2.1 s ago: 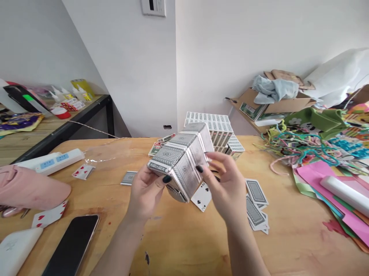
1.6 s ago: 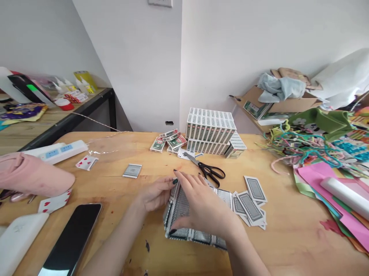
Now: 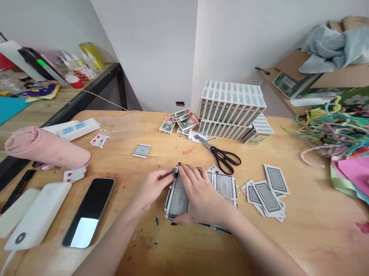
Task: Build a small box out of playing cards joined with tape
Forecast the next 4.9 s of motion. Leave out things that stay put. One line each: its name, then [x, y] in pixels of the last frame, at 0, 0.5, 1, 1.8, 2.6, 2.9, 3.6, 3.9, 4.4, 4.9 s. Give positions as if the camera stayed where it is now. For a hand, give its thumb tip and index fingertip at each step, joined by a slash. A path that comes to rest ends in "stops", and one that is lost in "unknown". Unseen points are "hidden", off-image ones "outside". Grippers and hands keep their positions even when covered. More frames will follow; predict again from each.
left hand: [177, 175]/[180, 171] [178, 176]/[180, 172] [175, 176]/[178, 171] [173, 175]/[177, 171] [177, 175]/[179, 174] [177, 176]/[179, 177] [175, 178]/[178, 177] [176, 179]/[177, 177] [173, 176]/[175, 178] [174, 182]/[176, 182]
right hand: [171, 223]/[177, 169] [172, 224]/[178, 168] [173, 225]/[175, 173] [174, 211]/[174, 180] [175, 206]/[175, 183] [176, 206]/[177, 186] [177, 205]/[178, 183] [177, 205]/[178, 181] [172, 220]/[178, 180] [172, 227]/[178, 180]

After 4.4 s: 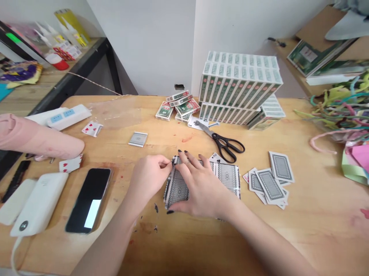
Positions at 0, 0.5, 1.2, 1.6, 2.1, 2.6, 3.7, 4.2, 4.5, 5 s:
box made of taped playing cards: [202, 187] [202, 186] [202, 185] [202, 185] [202, 186] [203, 186] [203, 188] [205, 189] [205, 189] [173, 190]
left hand: [171, 165]/[172, 167] [171, 172]/[175, 171] [170, 171]/[172, 173] [172, 165]/[176, 164] [177, 164]/[179, 162] [175, 163]/[177, 163] [178, 162]/[175, 168] [175, 166]/[181, 165] [176, 165]/[178, 159] [176, 160]/[181, 157]
right hand: [170, 210]/[176, 169] [170, 216]/[176, 170] [171, 216]/[175, 171] [170, 215]/[175, 170] [171, 214]/[175, 168] [172, 214]/[176, 169] [172, 214]/[175, 166] [174, 214]/[177, 155] [180, 207]/[179, 154] [201, 216]/[200, 151]

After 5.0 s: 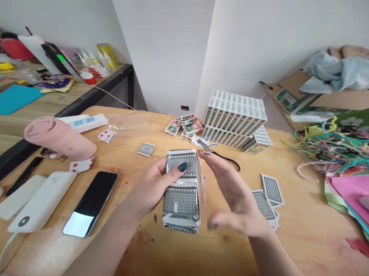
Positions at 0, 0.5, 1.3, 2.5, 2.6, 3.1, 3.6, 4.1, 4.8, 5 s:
box made of taped playing cards: [183, 190] [193, 172] [196, 191] [201, 192] [199, 190] [195, 177] [190, 170] [188, 165] [189, 166] [186, 164]
left hand: [188, 166]/[190, 165] [199, 167]/[200, 167] [213, 184]/[209, 182] [202, 180]/[204, 194] [199, 184]/[193, 203] [195, 191]/[183, 216] [195, 188]/[185, 209] [194, 175]/[190, 190] [193, 176]/[193, 186] [196, 184]/[188, 203]
right hand: [204, 211]/[207, 161] [202, 186]/[209, 185] [210, 199]/[206, 163] [208, 186]/[208, 154] [205, 186]/[205, 155] [212, 175]/[215, 169] [210, 173]/[214, 175] [205, 174]/[209, 174] [209, 177]/[210, 178] [209, 172]/[210, 173]

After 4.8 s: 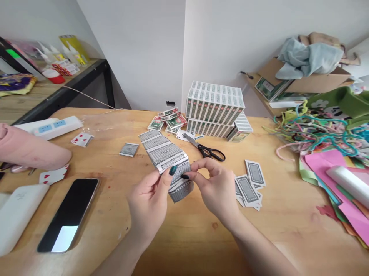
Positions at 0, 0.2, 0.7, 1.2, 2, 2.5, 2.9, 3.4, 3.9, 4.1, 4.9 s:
box made of taped playing cards: [168, 163] [165, 161] [164, 157] [164, 156] [169, 157] [172, 169] [181, 169] [180, 169] [181, 167] [178, 164] [169, 147]
left hand: [171, 172]/[173, 182] [176, 180]/[169, 200] [175, 178]/[171, 197] [172, 179]/[168, 198] [167, 174]/[170, 180] [158, 152]/[165, 165] [175, 151]/[169, 172] [186, 152]/[175, 173] [189, 154]/[191, 177] [192, 166]/[200, 179] [168, 166]/[187, 154]
right hand: [190, 171]/[191, 172] [190, 166]/[190, 167] [187, 168]/[190, 168] [186, 170]/[188, 170] [183, 173]/[186, 176] [190, 178]/[190, 164] [196, 196]/[187, 180] [198, 194]/[190, 182] [199, 190]/[198, 185] [198, 185]/[200, 183] [179, 166]/[183, 164]

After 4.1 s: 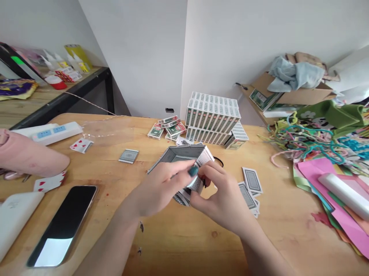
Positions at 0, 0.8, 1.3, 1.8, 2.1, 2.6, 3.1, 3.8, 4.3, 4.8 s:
box made of taped playing cards: [180, 172] [172, 155] [169, 152] [168, 156] [168, 157] [166, 162] [159, 157] [159, 158] [159, 157] [155, 156]
left hand: [194, 173]/[202, 186] [171, 173]/[188, 161] [168, 165]/[182, 152] [165, 166]/[178, 151] [164, 168]/[177, 152] [165, 171]/[181, 157] [164, 166]/[176, 158] [166, 166]/[178, 158] [166, 165]/[177, 160] [165, 163]/[174, 156]
right hand: [199, 192]/[201, 190] [181, 173]/[185, 172] [179, 169]/[180, 158] [186, 160]/[191, 144] [184, 160]/[189, 143] [182, 166]/[186, 148] [174, 167]/[180, 151] [174, 169]/[180, 155] [173, 167]/[181, 154] [174, 166]/[180, 151]

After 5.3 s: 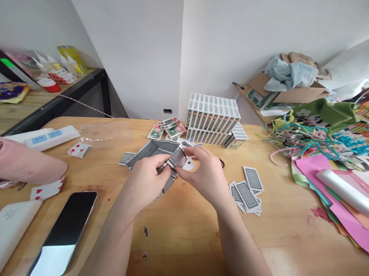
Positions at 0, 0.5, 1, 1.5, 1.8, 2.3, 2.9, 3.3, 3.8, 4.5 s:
box made of taped playing cards: [157, 162] [155, 164] [145, 174] [144, 186] [146, 182] [147, 181] [148, 175] [145, 175] [153, 160] [156, 159]
right hand: [179, 168]/[182, 153] [177, 169]/[182, 155] [178, 172]/[177, 156] [183, 174]/[177, 160] [183, 173]/[176, 159] [185, 174]/[177, 159] [182, 172]/[179, 155] [177, 173]/[177, 157] [177, 169]/[181, 157] [180, 169]/[181, 160]

